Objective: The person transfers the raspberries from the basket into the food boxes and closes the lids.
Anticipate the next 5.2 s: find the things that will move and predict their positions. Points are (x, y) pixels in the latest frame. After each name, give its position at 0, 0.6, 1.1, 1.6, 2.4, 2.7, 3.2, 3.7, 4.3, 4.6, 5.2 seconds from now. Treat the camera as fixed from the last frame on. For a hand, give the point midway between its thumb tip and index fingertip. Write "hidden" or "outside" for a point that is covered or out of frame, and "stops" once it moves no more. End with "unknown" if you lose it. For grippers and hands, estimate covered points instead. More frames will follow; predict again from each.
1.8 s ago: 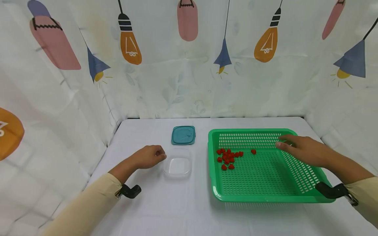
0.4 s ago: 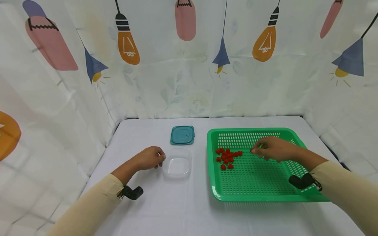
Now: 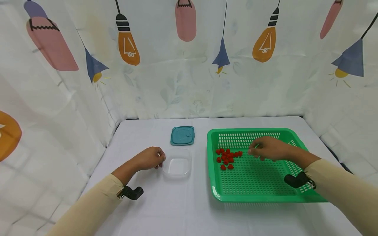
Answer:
right hand: (245, 154) (240, 154) (236, 156) (233, 159) (229, 164) (228, 166) (227, 167) (227, 169) stops

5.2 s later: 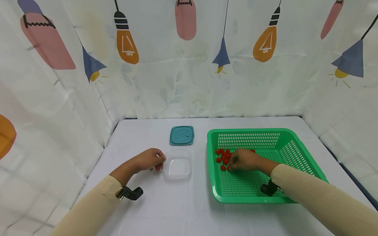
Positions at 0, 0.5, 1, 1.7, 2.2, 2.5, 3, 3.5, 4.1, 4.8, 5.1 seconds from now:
red raspberry: (230, 168) (229, 166) (231, 158) (227, 146) (221, 141) (215, 140) (204, 141) (195, 143) (187, 146) (171, 165) (171, 165)
right hand: (226, 172) (225, 167) (227, 159) (226, 149) (219, 145) (213, 143) (203, 143) (192, 145) (184, 148) (178, 150) (184, 147)

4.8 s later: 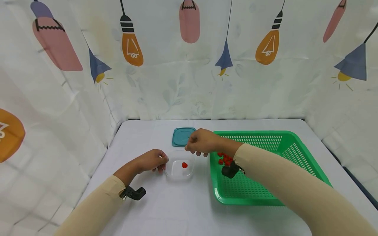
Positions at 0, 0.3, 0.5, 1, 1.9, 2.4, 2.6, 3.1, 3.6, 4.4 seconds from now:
right hand: (181, 151) (187, 148) (192, 147) (203, 146) (219, 152) (224, 159) (224, 161) (224, 164) (223, 166) (223, 169)

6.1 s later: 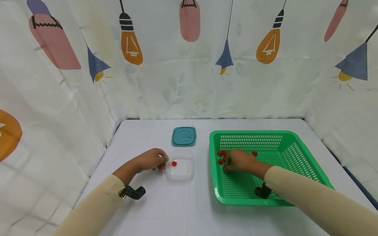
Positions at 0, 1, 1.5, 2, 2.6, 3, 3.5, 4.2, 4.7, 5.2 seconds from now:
red raspberry: (225, 170) (225, 170) (225, 169) (224, 166) (223, 162) (224, 154) (222, 144) (213, 136) (203, 136) (192, 138)
right hand: (222, 172) (221, 173) (222, 172) (221, 170) (221, 163) (220, 156) (219, 147) (210, 140) (199, 139) (187, 141)

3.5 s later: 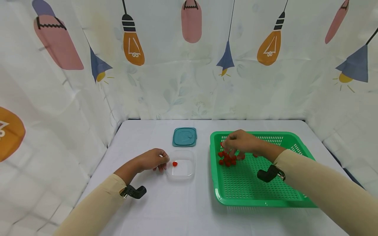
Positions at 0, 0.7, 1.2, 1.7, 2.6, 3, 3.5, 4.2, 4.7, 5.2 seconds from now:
red raspberry: (223, 144) (214, 137) (204, 136) (193, 138) (180, 157) (189, 174) stops
right hand: (220, 147) (211, 141) (200, 140) (188, 142) (179, 147) (186, 145) (200, 142) (218, 146) (227, 153) (231, 158)

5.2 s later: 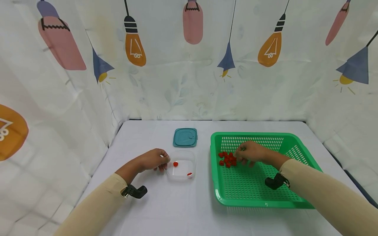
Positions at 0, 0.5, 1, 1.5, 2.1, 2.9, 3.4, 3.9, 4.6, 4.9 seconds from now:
red raspberry: (234, 164) (234, 164) (234, 164) (234, 164) (234, 164) (234, 163) (234, 160) (232, 152) (225, 142) (220, 140)
right hand: (231, 158) (231, 162) (231, 163) (231, 165) (230, 166) (231, 166) (230, 162) (229, 154) (223, 144) (218, 142)

